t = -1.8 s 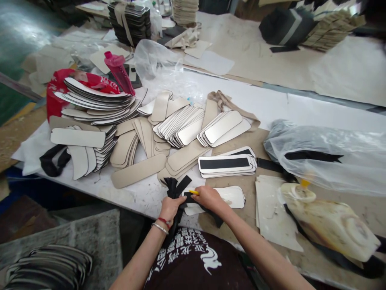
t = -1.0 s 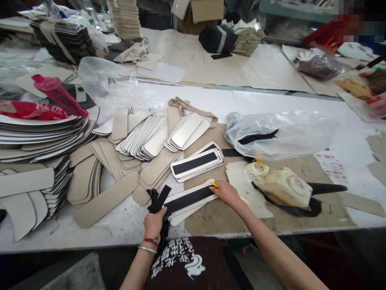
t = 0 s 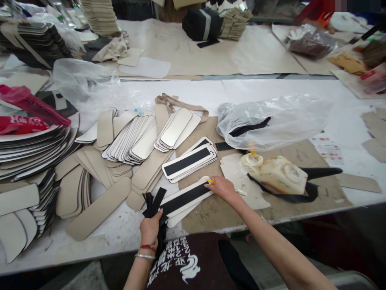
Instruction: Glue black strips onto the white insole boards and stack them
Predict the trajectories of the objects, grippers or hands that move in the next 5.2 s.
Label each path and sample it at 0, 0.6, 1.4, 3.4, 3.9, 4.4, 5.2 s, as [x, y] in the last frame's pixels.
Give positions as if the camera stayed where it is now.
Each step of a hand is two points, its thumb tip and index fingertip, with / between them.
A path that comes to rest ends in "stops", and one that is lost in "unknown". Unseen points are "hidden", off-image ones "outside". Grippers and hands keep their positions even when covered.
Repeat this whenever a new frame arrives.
yellow glue brush: [220, 185] [219, 184] [230, 208] [268, 155] [274, 157] [245, 175] [196, 205]
bundle of black strips: [153, 213] [153, 212] [134, 229] hidden [154, 216] [152, 212] [149, 213]
black fabric strip: [185, 198] [186, 197] [184, 205] [187, 164] stops
white insole board: [185, 198] [186, 198] [184, 206] [187, 164] stops
left hand: [162, 209]/[160, 216] [161, 210]/[159, 213] [146, 220]/[146, 212] unknown
right hand: [206, 185]/[211, 184] [210, 185]/[213, 188] [215, 200]/[222, 202] [265, 153]/[264, 155] [273, 153]/[268, 155] unknown

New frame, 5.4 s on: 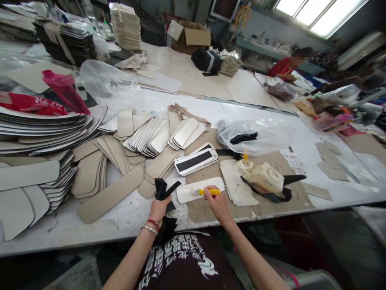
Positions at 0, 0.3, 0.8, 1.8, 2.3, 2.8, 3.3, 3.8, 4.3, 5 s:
yellow glue brush: [205, 192] [208, 191] [222, 186] [222, 197] [216, 194] [210, 192] [234, 175] [202, 190] [187, 190] [207, 190]
bundle of black strips: [162, 197] [169, 198] [174, 197] [168, 199] [173, 196] [179, 192] [189, 196] [173, 195] stops
black fabric strip: hidden hidden hidden hidden hidden [197, 189] [216, 184] [217, 203] [199, 195] [199, 194]
left hand: [173, 196]/[171, 202] [177, 196]/[174, 197] [181, 195]/[178, 195] [179, 194]/[178, 196] unknown
right hand: [207, 189]/[206, 190] [209, 188]/[207, 189] [222, 184]/[219, 185] [214, 194]/[211, 198] unknown

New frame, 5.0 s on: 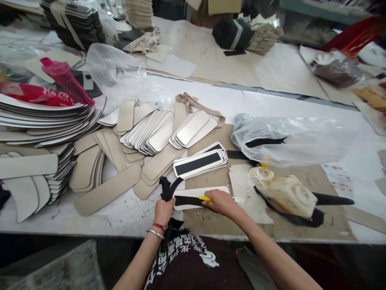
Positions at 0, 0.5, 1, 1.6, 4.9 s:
yellow glue brush: [207, 199] [227, 192] [226, 192] [226, 191] [244, 195]
bundle of black strips: [168, 197] [166, 196] [167, 194] [167, 193] [168, 175]
white insole board: [201, 197] [200, 198] [201, 197] [201, 197] [209, 177]
black fabric strip: [198, 201] [198, 198] [198, 197] [198, 197] [203, 177]
left hand: [175, 198]/[174, 205] [174, 198]/[172, 210] [174, 197]/[172, 210] [174, 197]/[172, 209] [181, 178]/[171, 190]
right hand: [205, 202]/[208, 201] [222, 193]/[224, 194] [221, 193]/[223, 194] [221, 194]/[223, 194] [240, 176]/[236, 184]

